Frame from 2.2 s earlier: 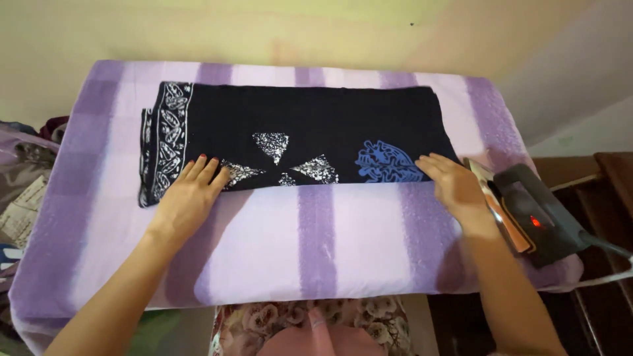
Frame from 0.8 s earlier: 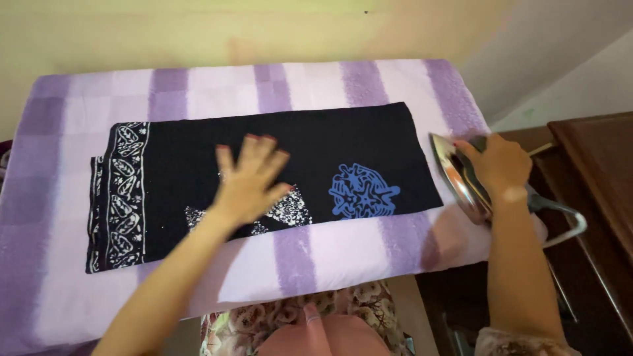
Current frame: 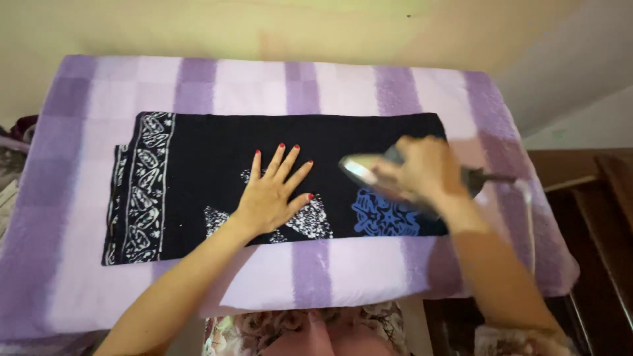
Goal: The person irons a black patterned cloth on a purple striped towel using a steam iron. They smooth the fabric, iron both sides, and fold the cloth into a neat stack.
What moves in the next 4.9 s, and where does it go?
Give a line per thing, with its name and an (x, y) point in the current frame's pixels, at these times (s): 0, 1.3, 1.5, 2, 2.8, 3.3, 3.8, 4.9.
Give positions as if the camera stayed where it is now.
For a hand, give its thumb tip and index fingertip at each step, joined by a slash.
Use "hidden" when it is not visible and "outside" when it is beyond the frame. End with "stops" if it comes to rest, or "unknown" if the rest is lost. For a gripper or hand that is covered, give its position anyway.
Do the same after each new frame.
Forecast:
black patterned cloth: (285, 180) (285, 180) (285, 180) (285, 180) (285, 180) (285, 180) (285, 180) (291, 194)
dark gray steam iron: (404, 178) (201, 153) (184, 141) (191, 220) (313, 175) (388, 231) (452, 172) (488, 196)
left hand: (311, 199)/(312, 166) (147, 224)/(127, 199) (141, 247)/(122, 220) (114, 203)/(92, 189) (239, 165)/(236, 140) (237, 167)/(230, 141) (334, 172)/(321, 141) (359, 148)/(320, 126)
right hand: (375, 163)/(407, 157) (176, 145)/(208, 124) (158, 124)/(189, 112) (188, 240)/(209, 202) (283, 157)/(317, 144) (361, 242)/(380, 222) (421, 139)/(455, 148) (424, 199)/(455, 194)

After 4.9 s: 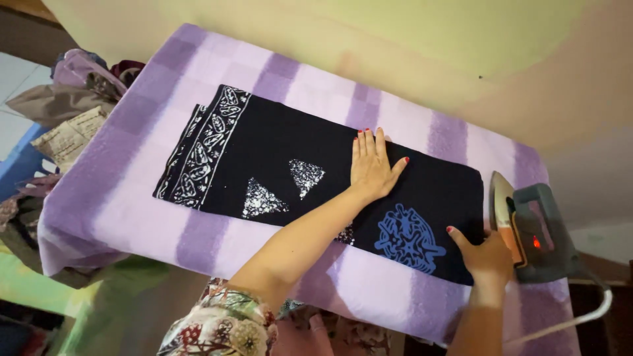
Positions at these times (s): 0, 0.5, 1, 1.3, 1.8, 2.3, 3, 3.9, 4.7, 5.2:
black patterned cloth: (331, 183) (324, 181) (253, 158) (251, 161) (242, 176) (269, 169) (320, 194) stops
dark gray steam iron: (532, 229) (532, 229) (532, 229) (532, 229) (532, 229) (532, 229) (541, 247) (397, 174) (287, 134) (288, 184)
left hand: (407, 159)/(377, 131) (374, 139)/(350, 128) (271, 210)/(318, 195) (262, 220)/(305, 210) (197, 216)/(156, 194) (180, 189)/(165, 172) (324, 226)/(318, 193) (306, 177)/(300, 143) (249, 230)/(239, 199) (237, 230)/(221, 211)
right hand: (450, 229)/(479, 235) (487, 167)/(480, 154) (238, 118)/(252, 87) (205, 152)/(218, 116) (315, 146)/(323, 125) (346, 137)/(368, 127) (496, 203)/(525, 193) (376, 155)/(405, 156) (264, 124)/(293, 116) (276, 177)/(306, 164)

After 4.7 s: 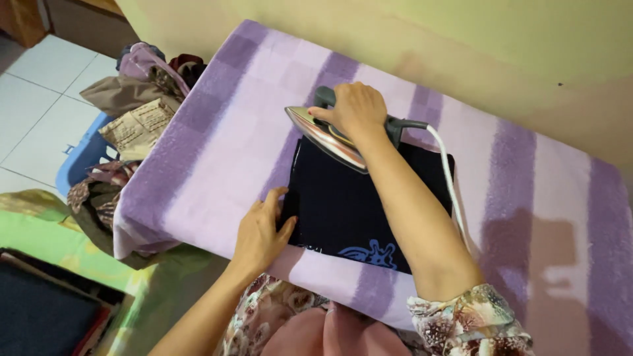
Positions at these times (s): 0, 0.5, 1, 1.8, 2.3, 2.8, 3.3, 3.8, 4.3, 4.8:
black patterned cloth: (366, 200) (366, 200) (366, 200) (366, 200) (366, 200) (366, 200) (425, 187) (413, 148) (407, 164) (406, 196)
dark gray steam iron: (341, 129) (346, 185) (339, 223) (480, 199) (519, 193) (554, 224) (554, 224) (554, 224) (554, 224) (531, 197)
left hand: (295, 222)/(286, 191) (283, 222)/(268, 202) (292, 163)/(281, 137) (354, 191)/(348, 157) (352, 193)/(347, 159) (349, 194)/(343, 164) (369, 172)/(374, 177) (343, 111)/(359, 124) (341, 196)/(336, 154) (395, 195)/(400, 166)
right hand: (312, 116)/(341, 108) (327, 171)/(356, 159) (308, 238)/(330, 205) (433, 175)/(471, 184) (489, 158)/(523, 173) (419, 210)/(454, 196) (453, 228)/(449, 151) (421, 232)/(403, 203) (443, 250)/(442, 242) (505, 182)/(539, 172)

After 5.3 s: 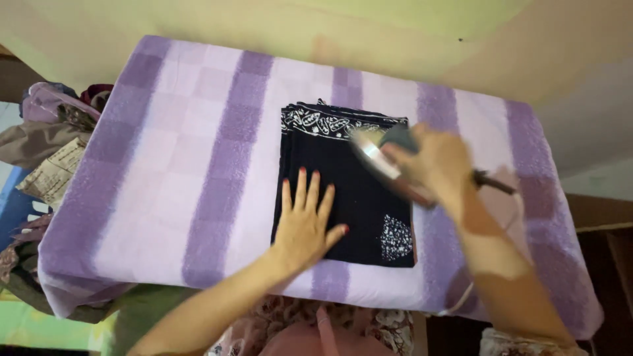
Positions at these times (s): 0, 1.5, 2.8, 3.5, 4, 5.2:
dark gray steam iron: (404, 164) (370, 207) (347, 183) (321, 110) (307, 193) (379, 133)
left hand: (347, 228)/(330, 187) (308, 164)/(298, 151) (295, 129)/(296, 114) (252, 121)/(245, 107) (259, 118)/(251, 102) (307, 151)/(298, 122)
right hand: (388, 149)/(419, 148) (373, 203)/(398, 193) (346, 196)/(375, 179) (306, 102)/(335, 92) (295, 208)/(314, 182) (362, 140)/(383, 124)

